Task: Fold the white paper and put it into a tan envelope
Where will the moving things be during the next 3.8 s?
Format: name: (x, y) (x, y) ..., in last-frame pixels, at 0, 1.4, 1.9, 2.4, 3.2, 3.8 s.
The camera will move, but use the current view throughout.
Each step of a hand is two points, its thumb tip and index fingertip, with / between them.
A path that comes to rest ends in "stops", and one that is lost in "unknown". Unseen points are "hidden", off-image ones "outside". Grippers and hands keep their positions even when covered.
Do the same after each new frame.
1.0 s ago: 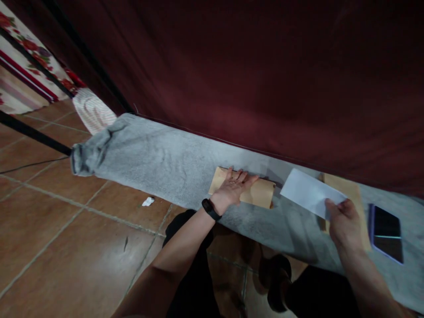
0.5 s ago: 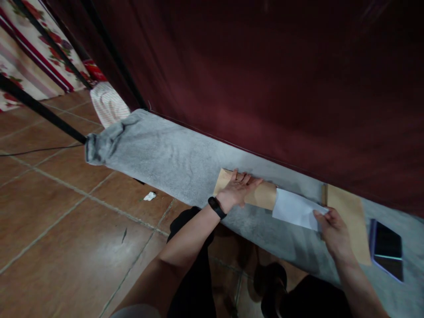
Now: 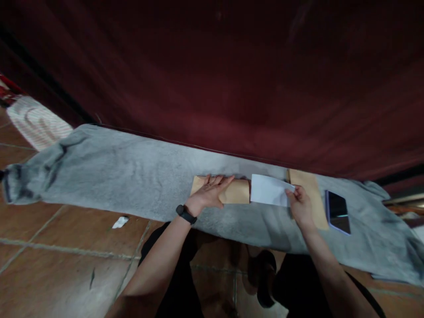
tan envelope: (221, 190) (236, 190) (239, 189) (245, 183) (248, 193) (242, 192)
left hand: (221, 206)/(233, 178) (237, 206)/(248, 178) (239, 206)/(251, 178) (243, 202)/(258, 186) (233, 203)/(255, 205) (256, 186)/(255, 175)

